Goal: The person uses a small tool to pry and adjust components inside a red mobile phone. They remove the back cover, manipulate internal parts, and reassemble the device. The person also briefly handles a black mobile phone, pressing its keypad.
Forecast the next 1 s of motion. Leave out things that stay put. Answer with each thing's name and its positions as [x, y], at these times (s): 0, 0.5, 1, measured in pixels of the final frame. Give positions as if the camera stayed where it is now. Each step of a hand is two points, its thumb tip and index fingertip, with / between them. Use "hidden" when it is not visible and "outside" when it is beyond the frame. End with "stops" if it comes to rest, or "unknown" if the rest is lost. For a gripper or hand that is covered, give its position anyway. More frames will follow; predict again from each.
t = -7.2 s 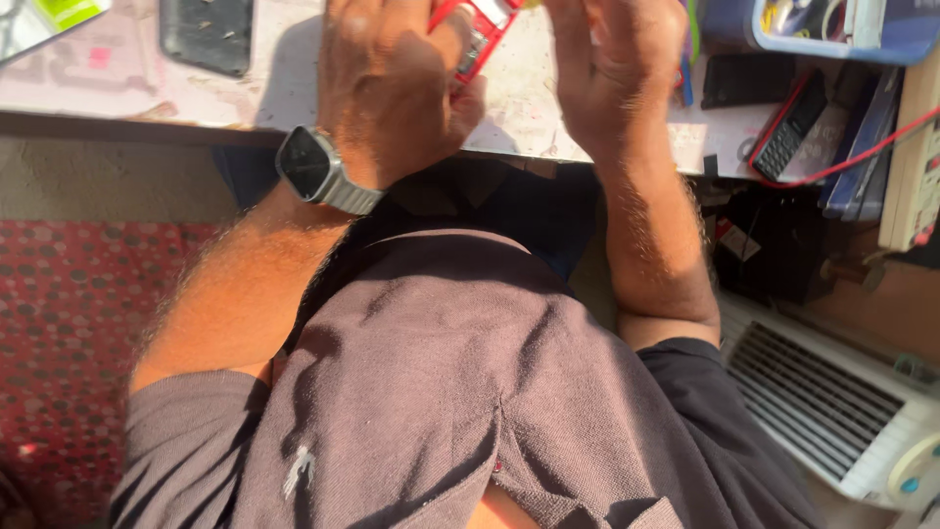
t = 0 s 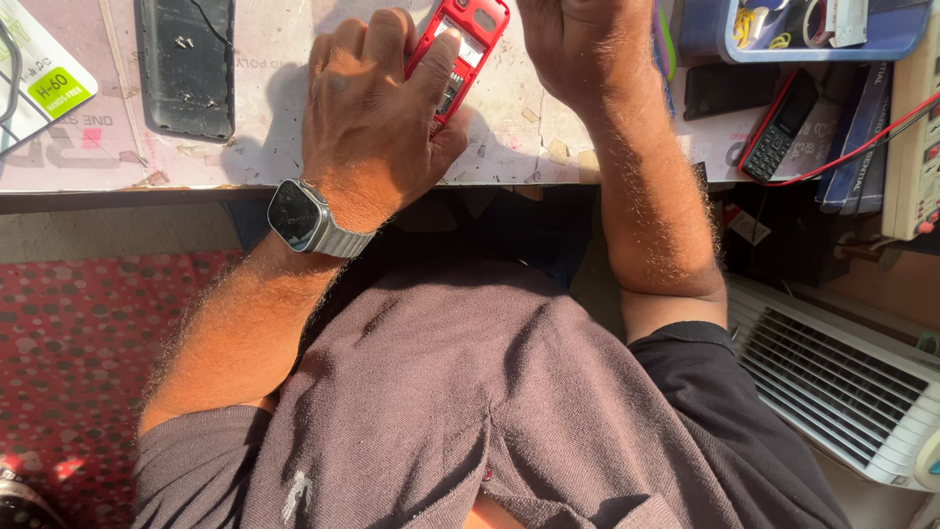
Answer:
red mobile phone: [458, 56] [458, 56] [482, 27]
left hand: [455, 116]/[443, 39] [454, 115]/[443, 40] [474, 100]/[461, 29]

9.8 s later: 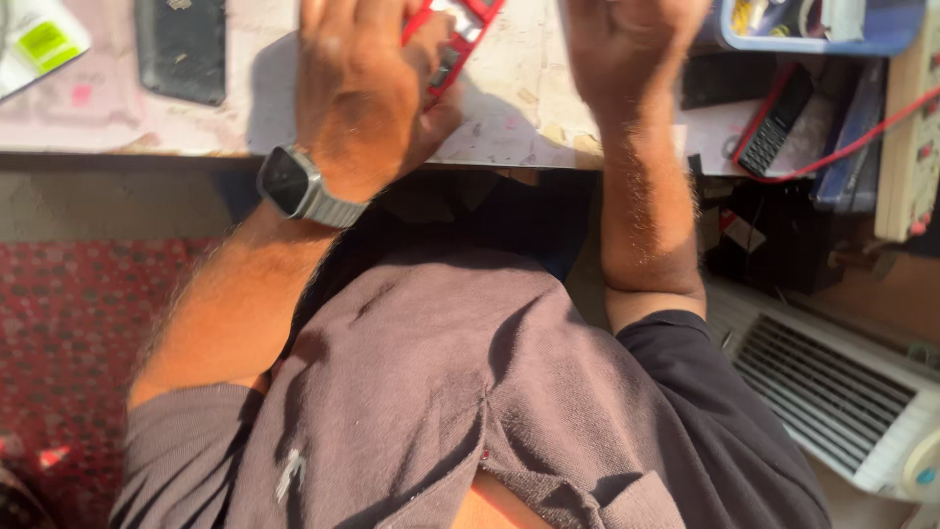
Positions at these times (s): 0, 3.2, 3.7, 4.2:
red mobile phone: [457, 34] [431, 34] stops
left hand: [446, 85]/[430, 36] [394, 27]/[395, 3] unknown
right hand: outside [502, 3]/outside [508, 12]/outside [484, 0]/outside

